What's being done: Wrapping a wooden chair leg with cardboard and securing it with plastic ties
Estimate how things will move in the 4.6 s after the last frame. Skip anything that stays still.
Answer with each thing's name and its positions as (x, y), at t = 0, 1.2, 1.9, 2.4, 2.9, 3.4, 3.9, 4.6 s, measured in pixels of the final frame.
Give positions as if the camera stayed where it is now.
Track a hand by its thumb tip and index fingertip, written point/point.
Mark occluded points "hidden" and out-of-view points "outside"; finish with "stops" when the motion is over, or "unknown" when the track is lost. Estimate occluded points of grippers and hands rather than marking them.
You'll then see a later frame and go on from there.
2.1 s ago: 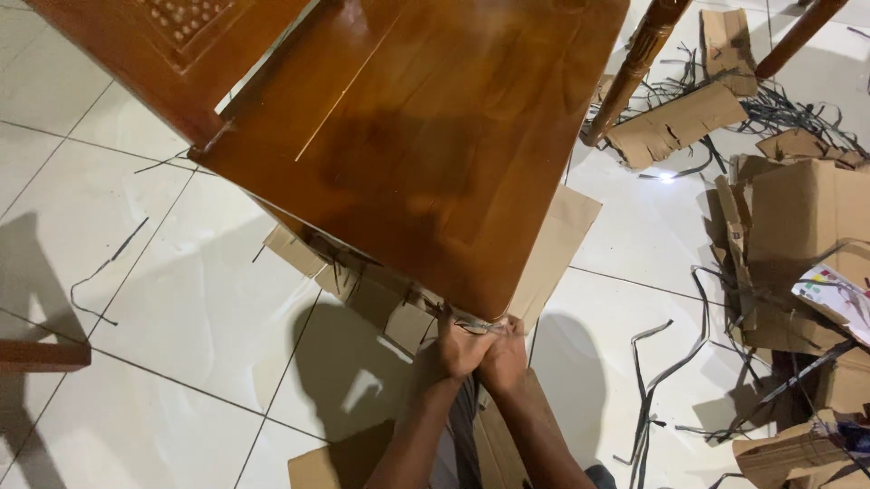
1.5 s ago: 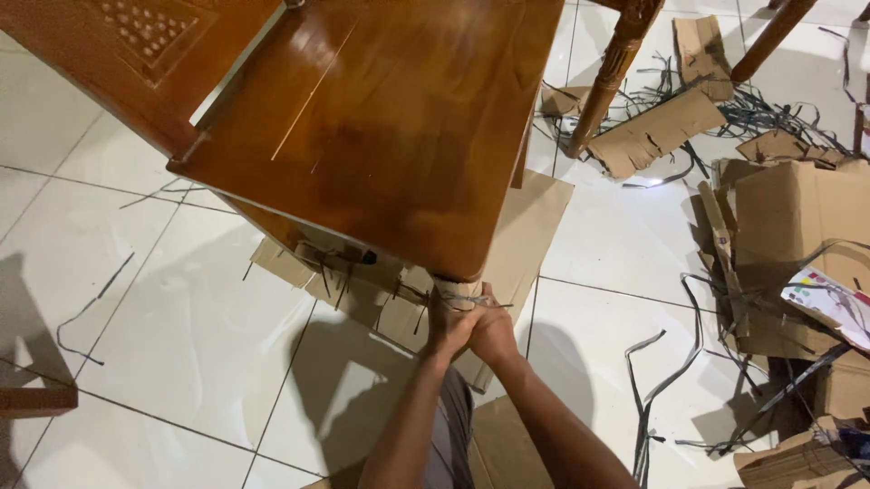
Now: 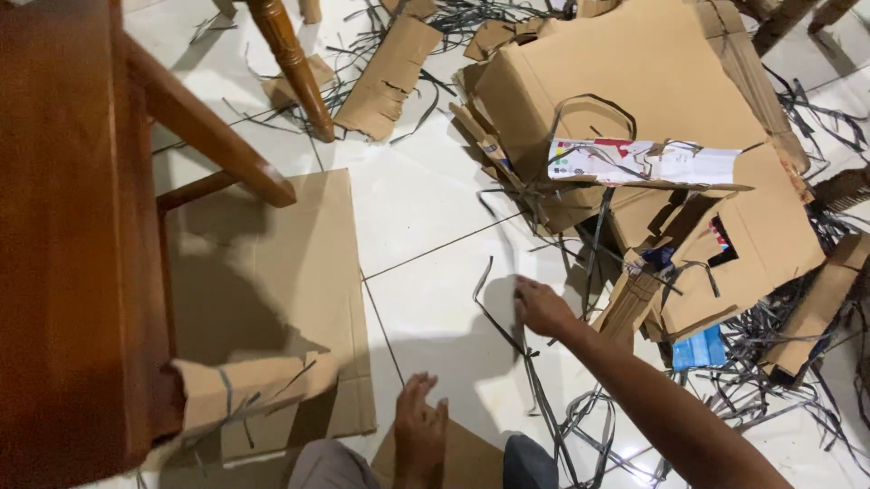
looped black plastic tie: (564, 109) (564, 109) (564, 109) (564, 109) (518, 187) (522, 254) (531, 304) (629, 428)
long bent black plastic tie: (518, 292) (455, 263) stops
left hand: (441, 402)/(435, 381) (458, 390)/(457, 379) unknown
right hand: (513, 302)/(508, 288) (522, 259)/(519, 262) (508, 239)/(509, 225) (495, 253)/(504, 238) (496, 253)/(499, 254) (484, 311)/(485, 303) (517, 430)/(524, 429) (691, 462)/(673, 462)

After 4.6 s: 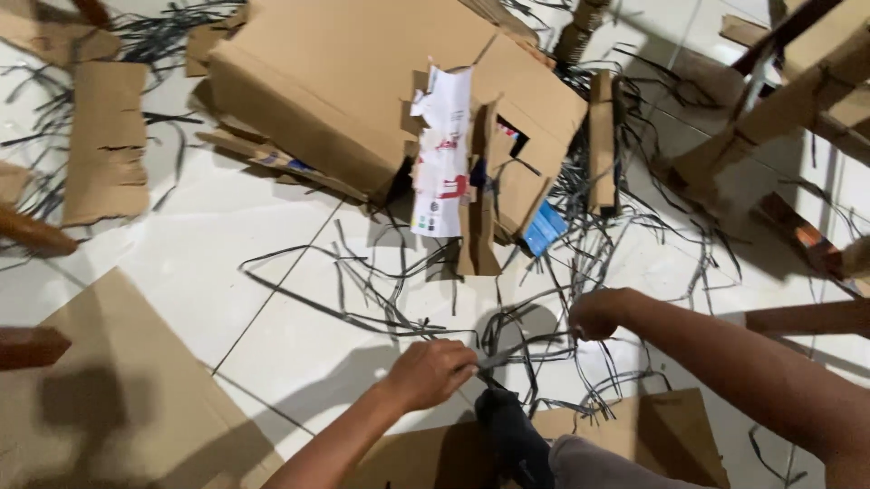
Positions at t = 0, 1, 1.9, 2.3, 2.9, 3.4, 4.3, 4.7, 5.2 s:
black plastic tie: hidden hidden hidden hidden (493, 357) (493, 357) (508, 373) (442, 348) (352, 316)
looped black plastic tie: (523, 349) (497, 276) (423, 279) (424, 240) (433, 222) (421, 225) (437, 159) stops
left hand: (473, 369)/(473, 367) (451, 322)/(461, 301) (444, 309)/(432, 273) (371, 284)/(389, 301) (340, 295)/(350, 299) (349, 303)/(359, 305) (377, 323)/(384, 331) (372, 329)/(377, 329) (359, 319)/(367, 333)
right hand: (588, 333)/(578, 341) (489, 238)/(483, 229) (434, 299)/(420, 275) (483, 194)/(471, 181) (516, 164)/(512, 141) (435, 218)/(445, 224) (541, 392)/(530, 391) (481, 333)/(484, 335) (387, 277)/(397, 277)

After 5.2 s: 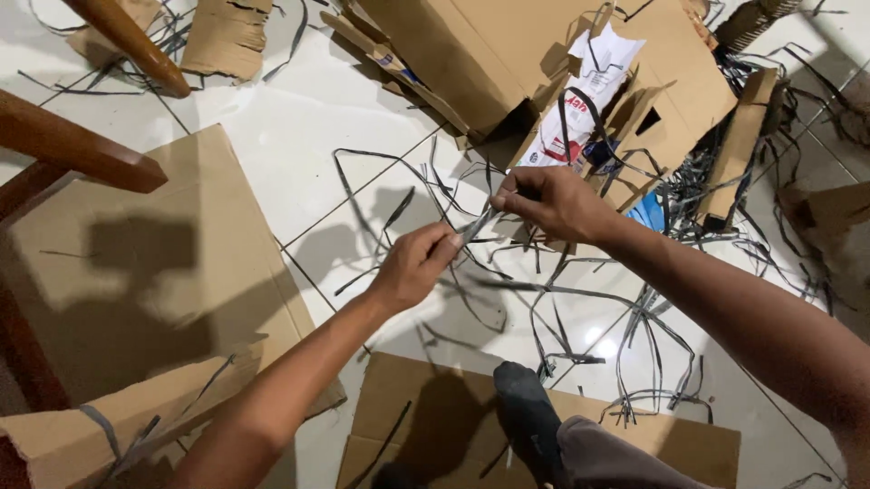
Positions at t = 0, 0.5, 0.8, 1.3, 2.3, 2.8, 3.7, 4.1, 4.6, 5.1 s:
black plastic tie: (476, 225) (486, 204) (479, 213) (444, 229) (253, 414) (214, 301) (212, 376) (217, 411) (147, 455) (171, 418)
left hand: (454, 238)/(455, 255) (425, 245)/(430, 258) (444, 244)/(448, 251) (416, 245)/(419, 255) (255, 426)/(276, 443) (206, 429)/(97, 430) (239, 388)/(186, 373) (241, 392)/(189, 370) (241, 394)/(174, 387) (214, 404)/(189, 423)
right hand: (498, 204)/(504, 209) (554, 158)/(564, 154) (524, 211)/(509, 178) (478, 215)/(478, 214) (294, 348)/(312, 343) (278, 261)/(274, 265) (219, 308)/(218, 319) (217, 345)/(217, 360) (184, 446)/(174, 420) (191, 451)/(160, 431)

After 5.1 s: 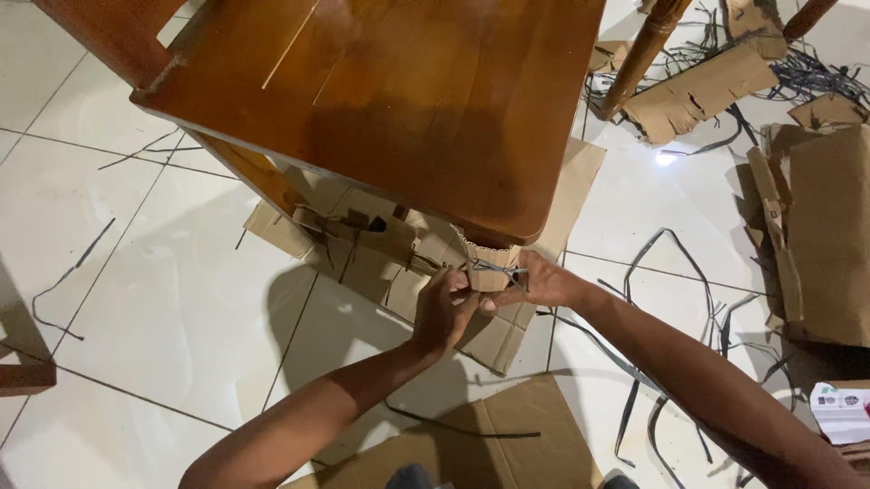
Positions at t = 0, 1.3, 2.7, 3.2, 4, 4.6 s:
black plastic tie: (517, 283) (521, 289) (513, 309) (512, 337) (503, 306) (503, 310)
left hand: (479, 295)/(464, 289) (475, 290)/(469, 298) (511, 323)/(503, 327) (520, 321)/(515, 323) (508, 318)/(503, 307) (500, 312)/(499, 321)
right hand: (479, 306)/(471, 278) (531, 301)/(529, 327) (519, 327)/(516, 331) (524, 364)/(522, 358) (511, 307)/(509, 320) (523, 322)/(523, 328)

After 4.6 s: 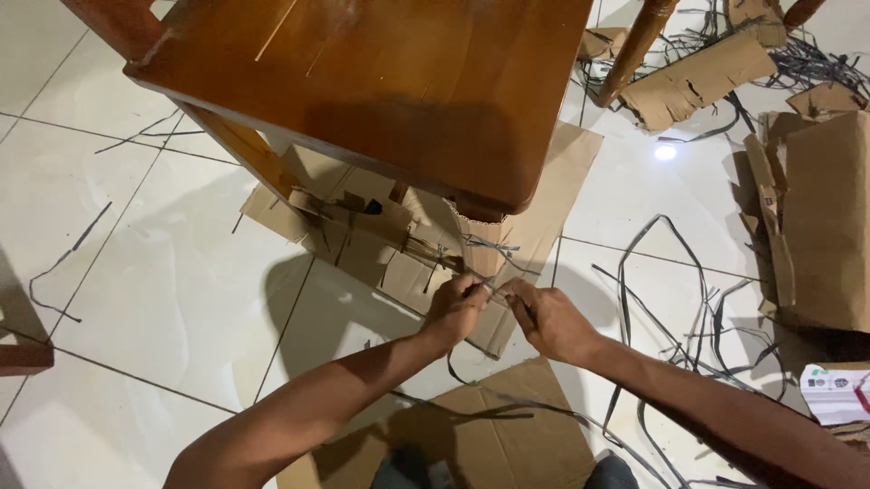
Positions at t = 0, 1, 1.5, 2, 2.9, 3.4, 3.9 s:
left hand: (489, 290)/(489, 299) (482, 285)/(487, 294) (483, 290)/(483, 295) (490, 294)/(482, 296) (488, 291)/(480, 302) (476, 282)/(484, 282) (481, 289)/(489, 294)
right hand: (511, 298)/(512, 304) (506, 302)/(502, 305) (492, 286)/(487, 283) (483, 288)/(499, 276) (511, 282)/(512, 284) (513, 264)/(511, 269) (507, 276)/(515, 275)

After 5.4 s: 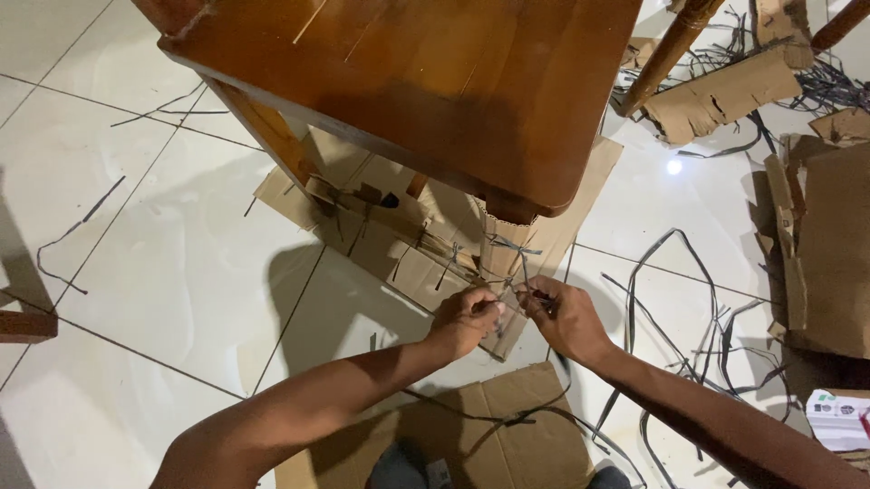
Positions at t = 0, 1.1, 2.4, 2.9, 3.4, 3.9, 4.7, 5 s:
black plastic tie: (508, 288) (506, 283) (507, 282) (512, 282) (515, 286) (524, 291) (528, 332) (581, 379)
left hand: (498, 304)/(495, 299) (503, 285)/(505, 295) (500, 295)/(499, 293) (491, 283)/(488, 289) (493, 294)/(491, 290) (519, 282)/(517, 299) (528, 305)/(526, 331) (594, 351)/(602, 370)
right hand: (526, 298)/(520, 296) (519, 288)/(516, 282) (507, 290)/(515, 298) (531, 284)/(530, 282) (535, 303)/(536, 302) (531, 315)/(531, 315) (538, 365)/(534, 367) (591, 463)/(586, 456)

